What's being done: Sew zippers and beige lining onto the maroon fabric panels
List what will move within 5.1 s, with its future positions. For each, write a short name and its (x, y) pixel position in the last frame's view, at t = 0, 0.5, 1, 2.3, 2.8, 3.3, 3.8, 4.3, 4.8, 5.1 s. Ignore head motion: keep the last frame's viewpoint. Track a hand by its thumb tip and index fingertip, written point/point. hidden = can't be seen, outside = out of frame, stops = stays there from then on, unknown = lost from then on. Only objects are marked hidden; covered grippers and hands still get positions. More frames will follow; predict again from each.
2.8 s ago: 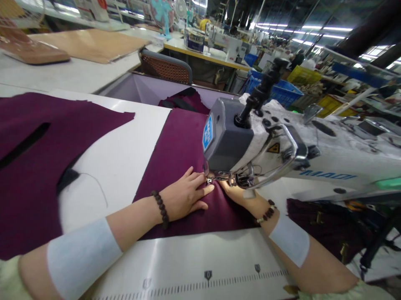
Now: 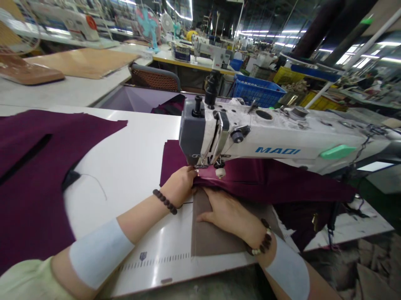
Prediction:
maroon fabric panel with zipper: (247, 179) (243, 176) (253, 181) (237, 187) (239, 185) (232, 187) (241, 184) stops
left hand: (196, 185)/(201, 180) (196, 169)/(202, 174) (198, 175)/(195, 182) (198, 200)/(196, 178) stops

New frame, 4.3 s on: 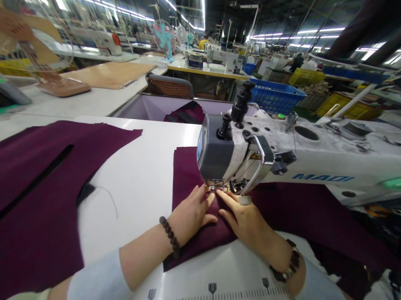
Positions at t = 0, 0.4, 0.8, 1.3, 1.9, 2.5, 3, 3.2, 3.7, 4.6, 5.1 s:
maroon fabric panel with zipper: (263, 208) (264, 207) (266, 207) (270, 209) (267, 208) (269, 206) (243, 259) (234, 264) (224, 257) (221, 251) (222, 255)
left hand: (216, 225)/(216, 194) (217, 223)/(216, 195) (216, 223)/(215, 196) (214, 223)/(213, 197) (214, 219)/(213, 193) (213, 214)/(214, 193) (212, 219)/(211, 206) (217, 233)/(213, 207) (216, 239)/(214, 203) (216, 238)/(212, 202) (203, 251)/(208, 230)
right hand: (224, 208)/(216, 191) (224, 208)/(216, 191) (223, 208)/(216, 191) (222, 208)/(215, 190) (220, 205)/(216, 188) (221, 207)/(227, 189) (233, 230)/(220, 220) (233, 236)/(217, 211) (224, 230)/(214, 207) (225, 228)/(214, 206) (224, 222)/(213, 212)

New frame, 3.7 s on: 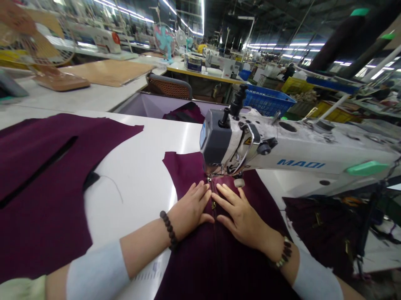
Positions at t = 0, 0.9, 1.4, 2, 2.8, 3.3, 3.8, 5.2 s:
maroon fabric panel with zipper: (219, 238) (217, 233) (218, 234) (222, 255) (252, 232) (253, 233) (238, 252) (222, 241)
left hand: (212, 224)/(211, 193) (212, 223)/(209, 191) (201, 230)/(206, 214) outside outside outside (189, 291)/(188, 294) (212, 288)/(214, 238)
right hand: (220, 215)/(211, 195) (220, 213)/(211, 194) (219, 207)/(210, 199) outside/(221, 240) outside/(241, 278) outside/(244, 289) outside/(215, 290) (223, 222)/(214, 205)

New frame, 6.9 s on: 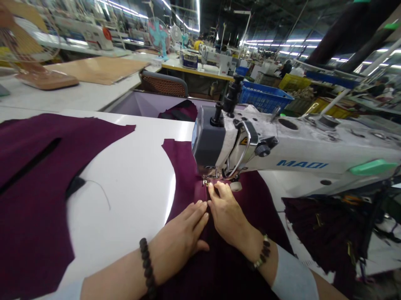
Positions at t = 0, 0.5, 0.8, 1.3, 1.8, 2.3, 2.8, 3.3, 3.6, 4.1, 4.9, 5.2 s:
maroon fabric panel with zipper: (213, 229) (212, 229) (217, 228) (214, 234) (211, 231) (210, 213) (211, 210) (209, 199) (210, 193) (210, 193) (236, 225) (235, 223)
left hand: (209, 247)/(209, 213) (208, 247)/(209, 213) (207, 245)/(210, 212) (200, 267)/(209, 228) (204, 250)/(209, 219) (203, 223)/(207, 201) (208, 236)/(210, 202) (205, 214)/(208, 193) (204, 205)/(208, 189) (204, 202)/(207, 188) (210, 212)/(204, 186) (211, 212)/(204, 185)
right hand: (213, 198)/(207, 185) (213, 199)/(208, 183) (213, 189)/(209, 188) (219, 231)/(212, 205) (218, 217)/(211, 194) (213, 199)/(209, 182) (214, 196)/(209, 181) (215, 186)/(210, 186) (215, 183)/(210, 184) (218, 182)/(211, 186) (216, 198)/(210, 182) (215, 199)/(209, 183)

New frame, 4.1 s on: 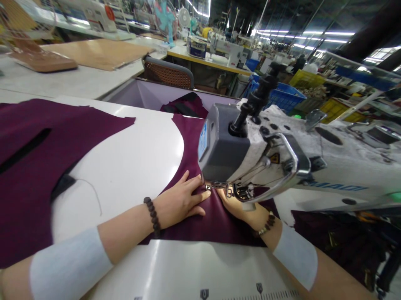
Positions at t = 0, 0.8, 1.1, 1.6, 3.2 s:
maroon fabric panel with zipper: (213, 200) (242, 242) (240, 238) (243, 237) (231, 239)
left hand: (207, 212)/(210, 195) (212, 223)/(208, 193) (214, 222)/(207, 191) (215, 220)/(207, 191) (216, 214)/(209, 186)
right hand: (222, 188)/(215, 191) (220, 209)/(215, 189) (219, 209)/(212, 190) (216, 210)/(212, 189) (215, 202)/(213, 187)

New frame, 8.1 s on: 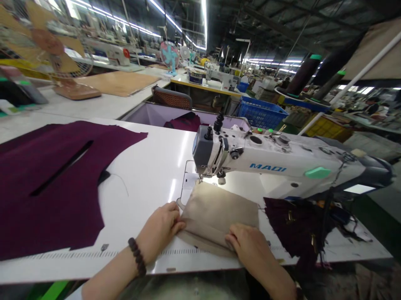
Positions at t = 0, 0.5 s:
beige lining piece: (218, 217) (222, 226)
left hand: (183, 220)/(178, 228) (191, 205)/(198, 201)
right hand: (231, 234)/(232, 241) (212, 236)/(204, 220)

